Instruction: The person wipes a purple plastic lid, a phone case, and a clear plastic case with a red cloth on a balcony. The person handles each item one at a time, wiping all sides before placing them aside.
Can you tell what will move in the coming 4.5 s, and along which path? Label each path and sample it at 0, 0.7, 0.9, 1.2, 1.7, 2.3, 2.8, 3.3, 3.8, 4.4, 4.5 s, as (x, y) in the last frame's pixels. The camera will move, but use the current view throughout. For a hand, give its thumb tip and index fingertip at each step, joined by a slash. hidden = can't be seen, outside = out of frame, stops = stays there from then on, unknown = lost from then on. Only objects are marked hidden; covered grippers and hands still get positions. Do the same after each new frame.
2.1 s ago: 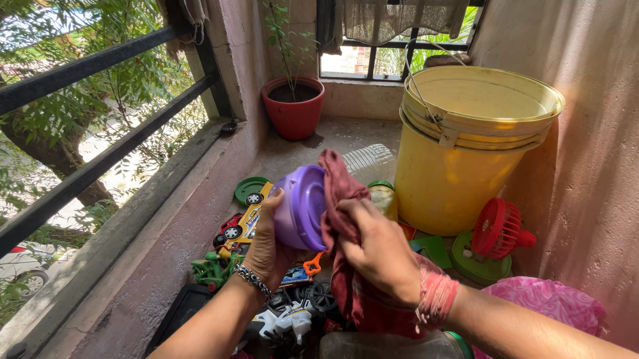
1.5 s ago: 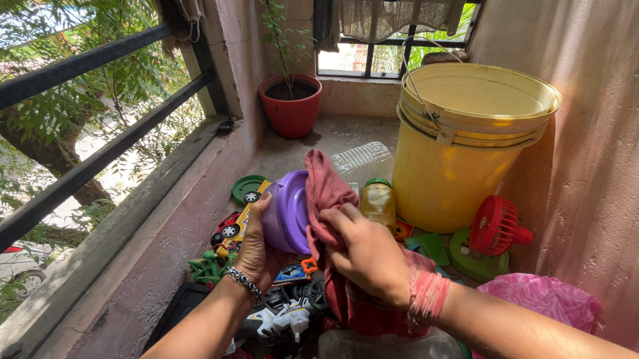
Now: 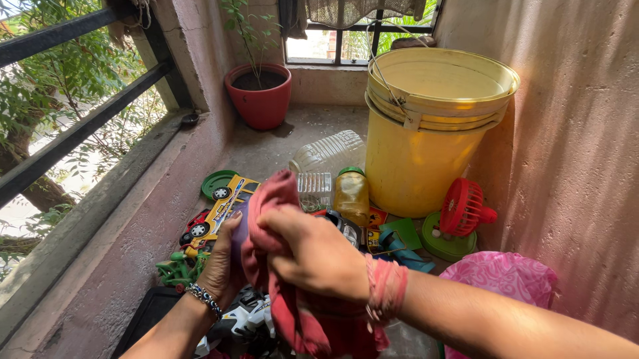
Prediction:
purple plastic container with lid: (244, 229) (247, 237) (247, 239) (238, 232) (260, 224) (265, 213) (261, 219) (265, 228) (260, 237) (263, 228) (266, 225)
red cloth: (295, 279) (280, 275) (302, 277) (287, 286) (310, 288) (316, 269) (312, 264) (316, 262) (310, 271) (318, 268) (323, 266)
left hand: (237, 212)/(274, 216) (231, 220)/(262, 224) (229, 220)/(259, 230) (224, 219)/(256, 218) (236, 210)/(266, 213) (244, 199)/(275, 205) (240, 203)/(265, 207) (254, 208)/(281, 215) (253, 210)/(286, 212) (246, 205)/(277, 208) (243, 204)/(271, 206)
right hand: (278, 259)/(265, 229) (258, 252)/(253, 217) (276, 242)/(275, 209) (272, 287)/(263, 248) (291, 247)/(296, 223) (298, 214)/(305, 191) (299, 206)/(309, 189) (298, 204)/(304, 175) (292, 223)/(293, 191) (295, 217)/(296, 188) (303, 215)/(306, 189)

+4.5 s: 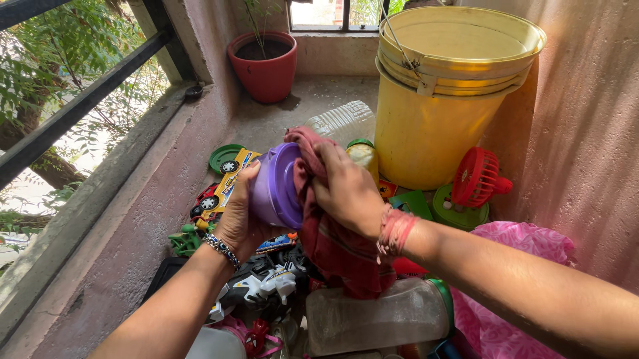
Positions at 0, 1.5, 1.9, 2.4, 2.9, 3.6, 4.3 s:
purple plastic container with lid: (277, 186) (272, 192) (287, 186) (295, 192) (287, 194) (281, 198) (306, 174)
red cloth: (334, 227) (314, 221) (350, 212) (347, 219) (319, 214) (306, 200) (354, 233)
left hand: (253, 163)/(281, 167) (265, 166)/(297, 171) (258, 163)/(291, 169) (301, 194)/(281, 169) (295, 210)/(276, 155) (299, 202)/(271, 162) (316, 198)/(278, 154)
right hand: (314, 176)/(317, 149) (313, 203)/(308, 169) (355, 146)/(353, 137) (337, 166)/(337, 151) (301, 188)/(300, 148) (305, 207)/(290, 161) (354, 148)/(333, 157)

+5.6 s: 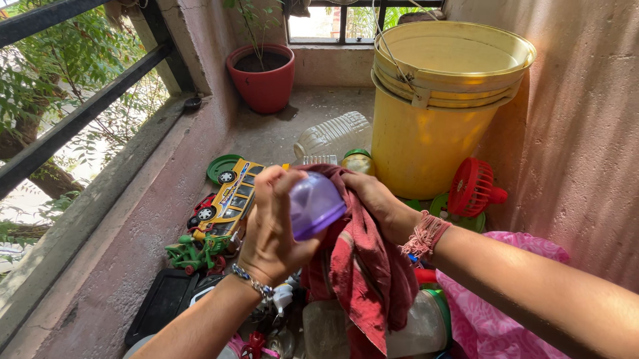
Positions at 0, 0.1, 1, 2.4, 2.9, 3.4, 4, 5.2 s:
purple plastic container with lid: (315, 203) (301, 188) (306, 194) (297, 193) (294, 190) (291, 188) (289, 191) (280, 223)
red cloth: (359, 254) (350, 238) (353, 246) (351, 234) (308, 185) (334, 242) (337, 238) (311, 208)
left hand: (315, 230)/(300, 171) (305, 213)/(275, 151) (300, 226)/(284, 174) (302, 223)/(281, 173) (294, 192)/(290, 180) (289, 214)/(271, 178) (296, 216)/(276, 183) (310, 241)/(307, 209)
right hand: (336, 178)/(318, 182) (342, 167)/(326, 167) (337, 164)/(327, 174) (331, 159)/(319, 169) (292, 209)/(277, 173) (329, 158)/(313, 166) (329, 154)/(307, 157) (322, 231)/(299, 190)

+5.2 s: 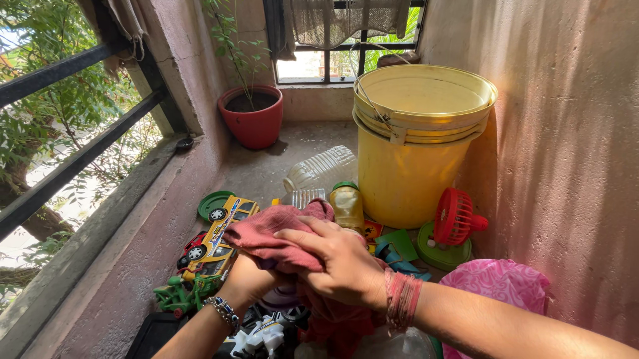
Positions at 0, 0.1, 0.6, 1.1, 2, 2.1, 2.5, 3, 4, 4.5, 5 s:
purple plastic container with lid: (268, 262) (275, 259) (272, 254) (285, 242) (267, 231) (252, 231) (255, 229) (237, 226) (268, 221) (248, 239) (239, 254)
red cloth: (295, 249) (320, 269) (299, 244) (331, 290) (313, 260) (290, 260) (310, 264) (274, 251) (314, 261) (292, 267) (274, 245)
left hand: (297, 279)/(294, 246) (290, 275)/(272, 232) (283, 264)/(261, 226) (292, 271)/(264, 218) (253, 212)/(274, 212) (235, 215)/(270, 211) (235, 224)/(265, 219) (227, 226)/(260, 219) (251, 224)/(227, 207) (231, 207)/(254, 201) (217, 211)/(258, 204)
right hand: (306, 271)/(283, 232) (309, 246)/(289, 220) (303, 257)/(283, 227) (326, 223)/(307, 232) (318, 225)/(305, 192) (305, 253)/(290, 208) (300, 193)/(286, 192) (280, 252)/(277, 203) (283, 234)/(301, 176) (286, 224)/(278, 188) (288, 273)/(273, 217)

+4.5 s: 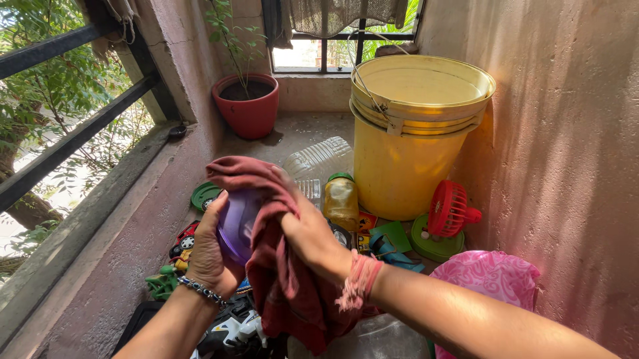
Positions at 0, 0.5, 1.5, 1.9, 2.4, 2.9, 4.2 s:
purple plastic container with lid: (240, 225) (230, 241) (258, 239) (255, 216) (255, 235) (260, 232) (277, 230)
red cloth: (285, 254) (266, 231) (324, 271) (293, 259) (311, 273) (295, 265) (332, 280)
left hand: (222, 192)/(247, 187) (207, 195)/(250, 190) (242, 206)/(269, 201) (232, 194)/(259, 193) (248, 203)/(276, 201) (243, 203)/(271, 203) (229, 204)/(248, 210)
right hand: (279, 211)/(271, 174) (280, 260)/(265, 203) (289, 192)/(275, 189) (308, 235)/(302, 187) (290, 205)/(272, 181) (307, 249)/(296, 201) (328, 207)/(310, 224)

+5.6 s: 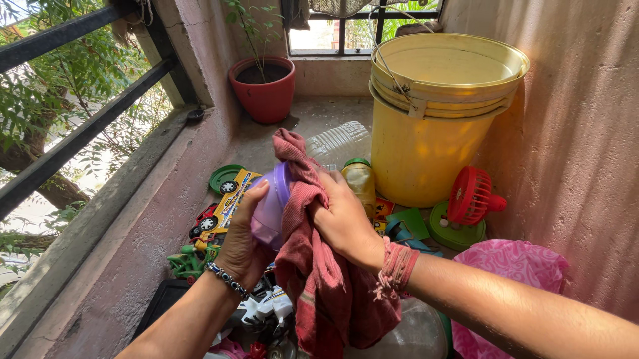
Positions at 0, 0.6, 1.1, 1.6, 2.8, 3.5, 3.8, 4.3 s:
purple plastic container with lid: (272, 206) (280, 215) (272, 228) (255, 248) (273, 247) (267, 249) (274, 258) (301, 262)
red cloth: (321, 254) (337, 255) (323, 254) (302, 268) (380, 290) (386, 295) stops
left hand: (262, 184)/(288, 181) (257, 187)/(290, 188) (264, 197)/(299, 194) (251, 207)/(288, 209) (244, 214)/(271, 219) (246, 218)/(275, 227) (248, 221)/(283, 233) (260, 215)/(309, 235)
right hand: (313, 199)/(302, 169) (328, 204)/(310, 166) (320, 223)/(300, 186) (305, 270)/(281, 234) (365, 280)/(347, 262) (361, 311)/(345, 269) (329, 268)/(318, 243) (308, 248)/(297, 240)

